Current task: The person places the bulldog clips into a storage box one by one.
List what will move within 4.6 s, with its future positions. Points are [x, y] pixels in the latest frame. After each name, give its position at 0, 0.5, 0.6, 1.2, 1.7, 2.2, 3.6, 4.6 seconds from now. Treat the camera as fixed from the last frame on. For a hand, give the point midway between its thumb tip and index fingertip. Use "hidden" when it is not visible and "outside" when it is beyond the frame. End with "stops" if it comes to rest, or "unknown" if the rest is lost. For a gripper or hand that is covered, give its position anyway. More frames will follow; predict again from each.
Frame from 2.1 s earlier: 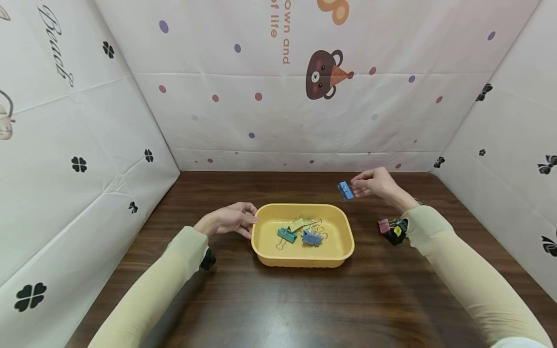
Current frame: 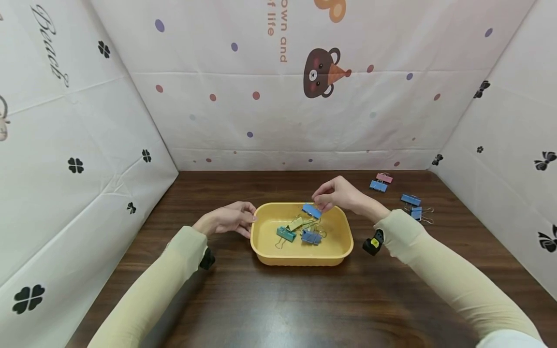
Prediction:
blue binder clip: [311, 211] [298, 231] stops
pink binder clip: [383, 224] [383, 224] [383, 224] [383, 224] [383, 224] [382, 222] [362, 208] [343, 202]
right hand: [317, 201] [330, 194] [337, 194] [373, 214] [389, 222] [390, 222] [367, 208] [349, 204]

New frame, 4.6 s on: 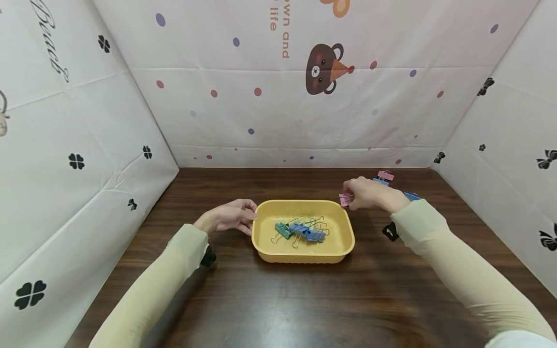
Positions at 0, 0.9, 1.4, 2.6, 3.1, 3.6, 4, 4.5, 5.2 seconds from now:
pink binder clip: [345, 200] [326, 200] [318, 205] [306, 220] stops
teal binder clip: [405, 224] [405, 224] [405, 224] [405, 224] [405, 224] [405, 224] [405, 226] [404, 224] [391, 216]
right hand: [350, 202] [332, 204] [323, 207] [337, 195] [384, 204] [411, 218] [413, 224] [414, 226] [406, 220]

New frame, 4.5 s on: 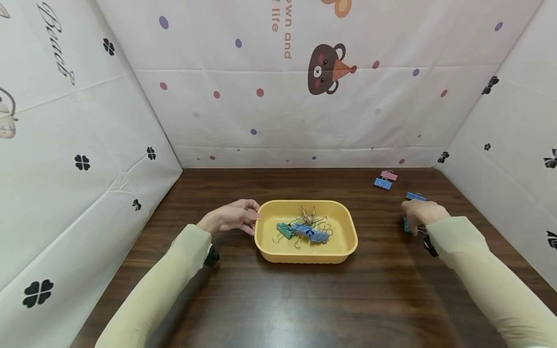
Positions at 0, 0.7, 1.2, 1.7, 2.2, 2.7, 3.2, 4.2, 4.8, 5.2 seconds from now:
teal binder clip: [407, 224] [394, 216] [385, 209] [376, 204] [369, 201] [361, 199] [352, 199] [333, 202] [323, 213] [324, 225]
right hand: [417, 226] [409, 220] [390, 210] [380, 205] [372, 202] [365, 204] [357, 204] [335, 207] [325, 208] [334, 199]

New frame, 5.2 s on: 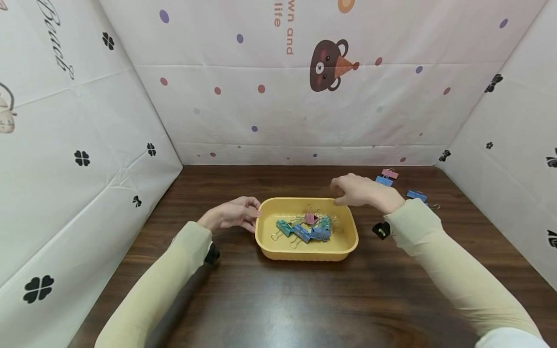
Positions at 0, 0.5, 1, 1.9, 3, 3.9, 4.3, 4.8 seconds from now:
blue binder clip: [424, 208] [424, 208] [424, 208] [424, 208] [423, 209] [408, 198] [400, 195] [389, 192]
right hand: [335, 198] [363, 188] [396, 192] [430, 210] [431, 210] [413, 199] [406, 197] [393, 192]

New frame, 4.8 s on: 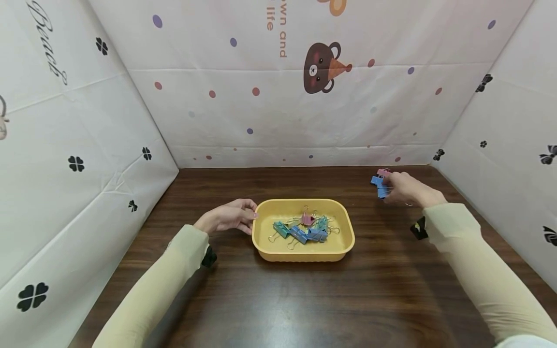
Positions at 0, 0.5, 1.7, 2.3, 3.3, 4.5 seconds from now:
blue binder clip: [383, 191] [371, 190] [344, 191] [328, 198] [309, 225] [309, 225]
right hand: [388, 192] [377, 191] [348, 194] [331, 201] [323, 201] [422, 187]

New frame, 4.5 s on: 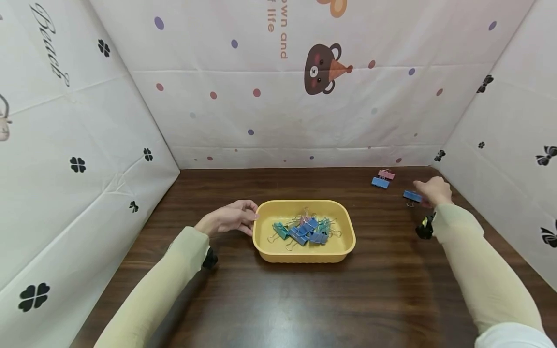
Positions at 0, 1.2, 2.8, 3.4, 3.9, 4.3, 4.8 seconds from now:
blue binder clip: [413, 196] [407, 196] [390, 188] [375, 181] [360, 180] [344, 181] [325, 191]
right hand: [423, 187] [418, 194] [407, 178] [392, 172] [375, 168] [359, 169] [337, 177]

